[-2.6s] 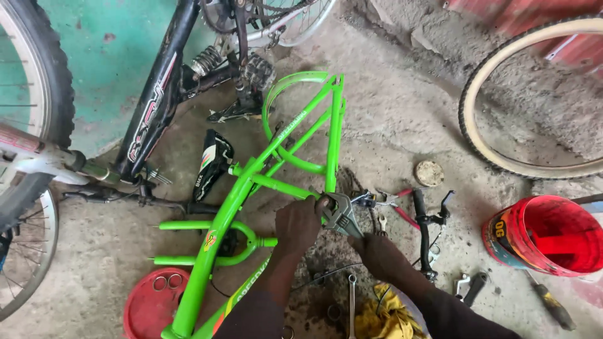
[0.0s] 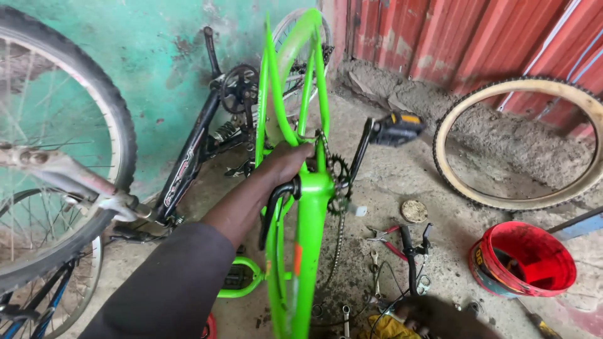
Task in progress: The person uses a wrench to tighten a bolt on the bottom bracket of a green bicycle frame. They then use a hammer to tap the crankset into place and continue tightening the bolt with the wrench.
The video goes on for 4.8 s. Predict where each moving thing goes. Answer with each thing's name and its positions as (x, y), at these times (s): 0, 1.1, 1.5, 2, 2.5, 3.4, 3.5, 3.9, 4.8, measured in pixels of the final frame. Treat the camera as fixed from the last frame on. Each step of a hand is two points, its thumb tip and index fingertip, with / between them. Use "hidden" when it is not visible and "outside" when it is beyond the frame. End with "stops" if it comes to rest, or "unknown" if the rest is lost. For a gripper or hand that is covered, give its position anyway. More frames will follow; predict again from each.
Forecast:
green bicycle frame with crankset: (300, 193) (333, 160) (259, 174) (252, 188) (289, 197) (268, 205) (259, 218) (281, 209) (281, 227)
left hand: (310, 153)/(313, 161) (362, 106)/(365, 115) (298, 122)/(300, 124) (294, 150)/(301, 151) (317, 159)/(323, 153) (287, 206)/(295, 205) (272, 194)/(277, 193) (257, 123)/(271, 117) (189, 103)/(204, 106)
right hand: (419, 312)/(408, 318) (417, 128)/(355, 154) (355, 124)/(322, 147) (324, 121)/(326, 145) (345, 120)/(354, 143) (301, 145)/(306, 173) (307, 148)/(316, 175) (305, 159)/(312, 196) (295, 169)/(311, 190)

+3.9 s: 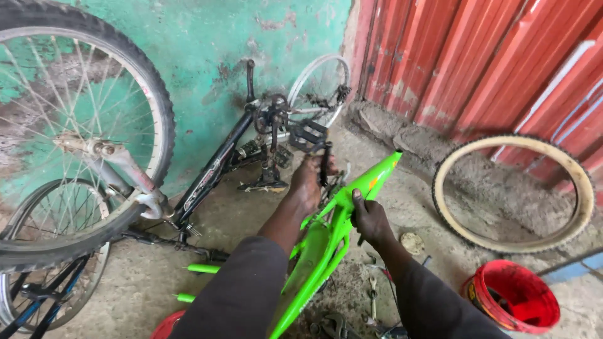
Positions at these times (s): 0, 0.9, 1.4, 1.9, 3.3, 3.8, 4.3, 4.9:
green bicycle frame with crankset: (325, 231) (324, 245) (326, 240) (325, 246) (314, 247) (321, 243) stops
large adjustable wrench: (347, 331) (347, 331) (347, 331) (347, 331) outside (365, 313) outside outside
left hand: (317, 157)/(328, 154) (272, 134)/(279, 138) (338, 192)/(322, 198) (334, 193)/(320, 195) (311, 209)/(302, 209) (298, 198)/(303, 218) (306, 199)/(308, 218) (303, 200)/(306, 213)
right hand: (353, 191)/(352, 224) (345, 197)/(353, 219) (348, 191)/(361, 196) (358, 192)/(371, 201) outside (390, 330)/(386, 329) (368, 311)/(372, 294) (348, 291)/(354, 287)

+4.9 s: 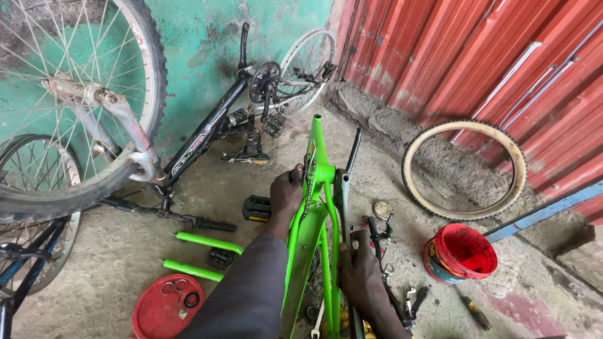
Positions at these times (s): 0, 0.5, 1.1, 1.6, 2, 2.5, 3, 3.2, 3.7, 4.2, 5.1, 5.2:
large adjustable wrench: (349, 250) (351, 246) (346, 248) (347, 249) (353, 248) (371, 229) (383, 190) (392, 180) (409, 164) (407, 159) (390, 158) (385, 159)
right hand: (346, 246)/(349, 243) (342, 249)/(354, 255) (332, 253)/(346, 252) (332, 250)/(346, 253) (347, 235)/(345, 254) (376, 208)/(357, 206) (377, 197)/(378, 181) (394, 164)/(380, 174) (443, 134)/(420, 166) (428, 138)/(428, 156) (408, 131)/(404, 159) (398, 134)/(396, 161)

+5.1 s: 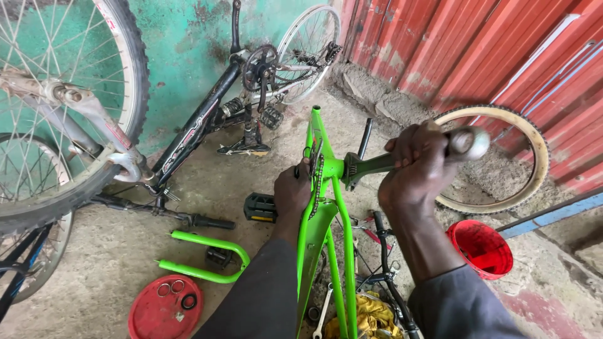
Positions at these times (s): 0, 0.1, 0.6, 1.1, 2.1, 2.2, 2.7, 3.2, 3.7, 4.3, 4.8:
green bicycle frame with crankset: (324, 207) (325, 207) (323, 205) (317, 205) (319, 200) (318, 203) (315, 214) (322, 219) (322, 213) (327, 208) (326, 208)
large adjustable wrench: (407, 158) (401, 160) (400, 156) (392, 152) (398, 182) (401, 183) (415, 209) (428, 195) (422, 198) (417, 171) (417, 156)
left hand: (307, 162)/(308, 180) (307, 162)/(307, 179) (301, 162)/(302, 177) (293, 163)/(295, 177) (299, 164)/(302, 167) (301, 166)/(303, 168) (292, 169)/(299, 186) (300, 168)/(302, 191) (301, 165)/(304, 184) (298, 159)/(311, 179) (299, 158)/(310, 177)
right hand: (429, 124)/(424, 159) (417, 127)/(413, 161) (410, 121)/(405, 149) (399, 113)/(395, 139) (423, 161)/(402, 192) (429, 163)/(406, 197) (430, 193)/(418, 231) (453, 161)/(439, 192) (445, 188)/(444, 216) (442, 146)/(433, 185) (449, 120)/(444, 151)

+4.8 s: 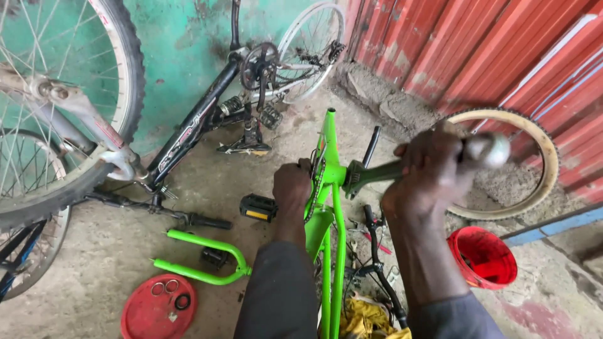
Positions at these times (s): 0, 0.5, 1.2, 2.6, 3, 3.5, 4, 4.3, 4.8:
green bicycle frame with crankset: (322, 213) (328, 218) (326, 216) (310, 223) (296, 226) (305, 225) (339, 228) stops
large adjustable wrench: (416, 166) (428, 153) (412, 137) (358, 254) (340, 281) (360, 253) (361, 253) (360, 251) (375, 259)
left hand: (297, 161)/(307, 181) (312, 162)/(312, 183) (309, 162)/(309, 181) (253, 176)/(258, 172) (298, 224)/(308, 249) (332, 189)/(328, 216) (345, 181)/(334, 211) (360, 187)/(331, 206) (360, 203)/(337, 211)
right hand: (451, 129)/(445, 161) (459, 107)/(457, 111) (439, 77)/(429, 100) (331, 205)/(335, 223) (319, 236)/(320, 257) (342, 215)/(345, 232) (342, 214)/(341, 225) (346, 217)/(345, 224) (353, 234)/(356, 227)

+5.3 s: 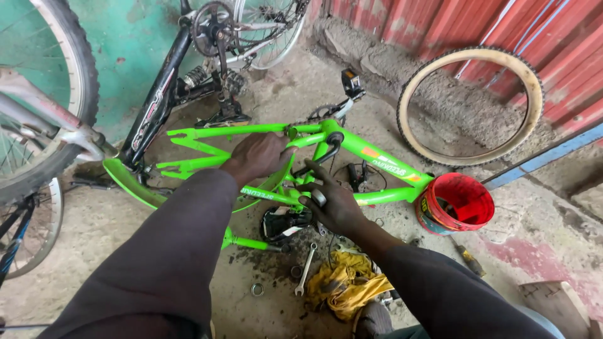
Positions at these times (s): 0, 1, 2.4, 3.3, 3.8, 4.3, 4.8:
green bicycle frame with crankset: (292, 171) (285, 158) (284, 155) (283, 153) stops
large adjustable wrench: (320, 212) (358, 238) (373, 202) (327, 189) stops
left hand: (295, 144)/(279, 150) (282, 136)/(274, 134) (277, 152)/(267, 143) (271, 153)/(263, 140) (270, 154)/(262, 141) (271, 151)/(262, 144) (295, 129)/(265, 151)
right hand: (299, 199)/(299, 190) (355, 240)/(360, 232) (390, 216)/(388, 210) (328, 189)/(321, 207) (326, 186)/(324, 205) stops

